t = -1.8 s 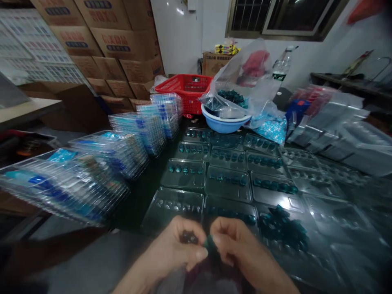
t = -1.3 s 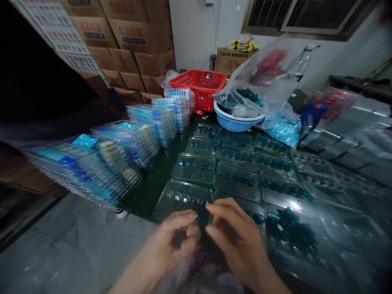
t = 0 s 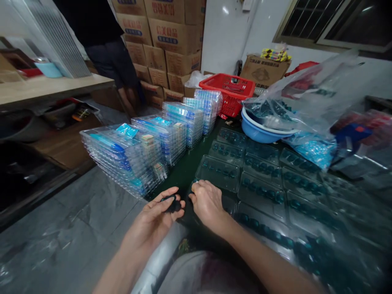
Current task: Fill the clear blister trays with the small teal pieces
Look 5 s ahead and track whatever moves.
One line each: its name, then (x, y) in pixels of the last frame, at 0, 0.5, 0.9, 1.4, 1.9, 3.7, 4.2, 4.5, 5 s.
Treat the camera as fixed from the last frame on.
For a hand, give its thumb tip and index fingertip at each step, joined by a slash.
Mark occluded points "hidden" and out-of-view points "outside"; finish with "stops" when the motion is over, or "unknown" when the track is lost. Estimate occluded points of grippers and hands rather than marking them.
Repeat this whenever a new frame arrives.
small teal piece: (172, 203) (202, 203) (208, 212) (210, 214) (222, 211) hidden hidden hidden hidden
small teal piece: hidden hidden hidden hidden hidden hidden (251, 221) (243, 218) (239, 217)
left hand: (174, 200)/(178, 189) (201, 199)/(201, 195) (200, 196)/(202, 198) (200, 200)/(204, 200) (220, 215)/(218, 208) (246, 182)/(239, 171) (255, 217)/(257, 213) (244, 211)/(240, 208) (242, 205)/(233, 211)
right hand: (194, 193)/(194, 195) (207, 214)/(203, 210) (209, 218)/(205, 212) (219, 214)/(219, 218) (225, 212)/(224, 213) (341, 135)/(339, 126) (258, 230)/(249, 226) (253, 228)/(244, 230) (241, 229)/(246, 236)

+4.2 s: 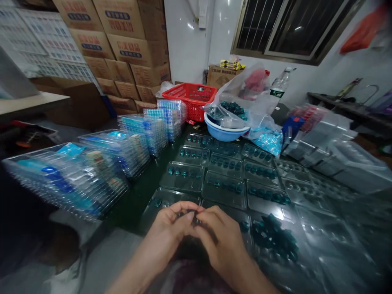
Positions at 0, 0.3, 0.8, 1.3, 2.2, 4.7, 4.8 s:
small teal piece: (195, 218) (192, 217) (189, 218) (193, 240) (179, 236) hidden hidden
left hand: (196, 213)/(200, 210) (190, 210)/(190, 208) (189, 205)/(184, 213) (163, 184)/(159, 190) (174, 223)/(181, 238) (177, 193)/(180, 187) (176, 192)/(180, 189)
right hand: (203, 226)/(196, 224) (200, 225)/(194, 229) (192, 229)/(194, 234) (195, 248)/(205, 253) (182, 242)/(177, 240) (304, 55)/(295, 59) (281, 82)/(270, 87)

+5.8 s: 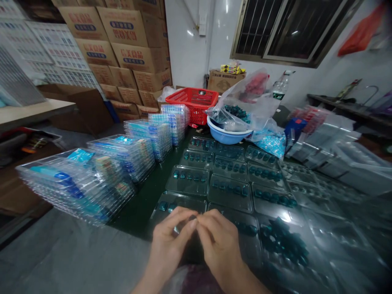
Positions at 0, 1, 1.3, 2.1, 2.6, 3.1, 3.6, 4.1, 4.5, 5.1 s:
small teal piece: (197, 218) (181, 210) stops
small teal piece: hidden (192, 230) (183, 235) (180, 212) (185, 212) (189, 212) stops
small teal piece: hidden hidden hidden (153, 222) (172, 222) (181, 224) (187, 231) (184, 233) (195, 213) (196, 213)
small teal piece: hidden hidden hidden (144, 239) hidden hidden hidden hidden (156, 239) (163, 235)
left hand: (197, 222)/(198, 217) (188, 221)/(187, 233) (180, 226)/(181, 240) (154, 219)/(160, 211) (167, 217)/(177, 215) (181, 226)/(180, 219) (183, 231)/(176, 242) (182, 221)/(182, 226) (165, 215)/(171, 217) (165, 211)/(174, 212)
right hand: (203, 223)/(195, 227) (200, 238)/(194, 231) (191, 242)/(185, 239) (180, 212)/(179, 213) (186, 225)/(177, 226) (189, 225)/(185, 230) (194, 230)/(191, 234) (188, 243)/(184, 237) (195, 215)/(194, 213) (192, 216)/(190, 204)

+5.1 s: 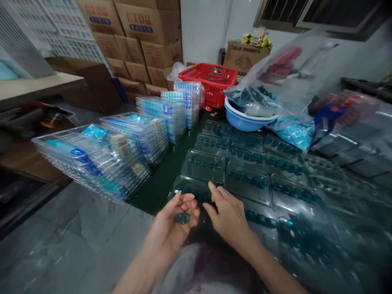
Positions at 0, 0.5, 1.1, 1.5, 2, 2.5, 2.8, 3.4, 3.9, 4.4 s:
small teal piece: (182, 218) (194, 219) (209, 221) (212, 214) (215, 207) (217, 210) (217, 209) hidden hidden hidden
left hand: (183, 194)/(192, 197) (199, 195)/(212, 199) (207, 194)/(225, 199) (208, 191)/(224, 194) (218, 215)/(217, 207) (220, 218)/(226, 210) (219, 214)/(225, 208) (190, 196)/(196, 192) (193, 192)/(200, 193) (289, 233)/(290, 228)
right hand: (210, 201)/(207, 189) (205, 225)/(208, 234) (213, 226)/(212, 232) (215, 222)/(214, 229) (219, 214)/(220, 220) (220, 214)/(221, 221) (221, 211)/(223, 219) (243, 206)/(239, 206) (304, 213)/(299, 204) (321, 267)/(314, 256)

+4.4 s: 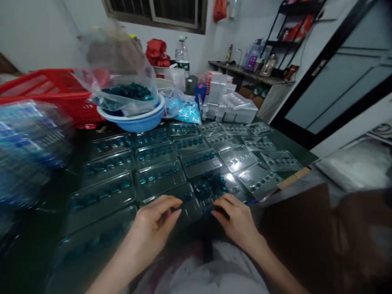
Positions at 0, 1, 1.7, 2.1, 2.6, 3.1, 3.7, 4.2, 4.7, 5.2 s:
small teal piece: hidden (225, 175) (140, 246) (127, 252) (125, 268) (126, 233) hidden hidden hidden hidden
left hand: (179, 212)/(183, 205) (208, 185)/(215, 174) (134, 252)/(130, 254) (120, 255)/(112, 258) (117, 250)/(117, 256) (73, 273)/(76, 261) (122, 234)/(130, 227) (87, 230)/(87, 220) (107, 226)/(105, 215) (114, 254)/(116, 253)
right hand: (219, 208)/(214, 204) (228, 176)/(224, 173) (149, 245)/(153, 250) (132, 254)/(142, 257) (128, 275)/(123, 275) (128, 232)/(127, 232) (133, 230)/(126, 221) (214, 215)/(214, 207) (214, 212)/(213, 211) (214, 216)/(214, 212)

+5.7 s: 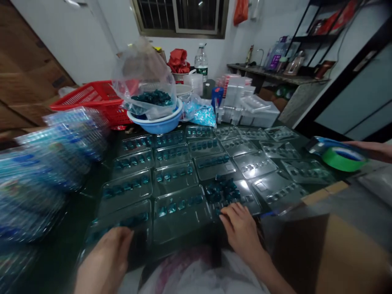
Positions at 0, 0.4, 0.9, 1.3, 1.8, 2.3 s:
small teal piece: (225, 211) (230, 207) (228, 200) (227, 193) (225, 183) (215, 188)
left hand: (131, 234)/(130, 237) (180, 200)/(178, 198) (212, 88)/(217, 88) (215, 56)/(217, 66) (223, 185)/(225, 188) (215, 185)/(214, 192)
right hand: (225, 213)/(222, 216) (236, 210)/(233, 212) unknown

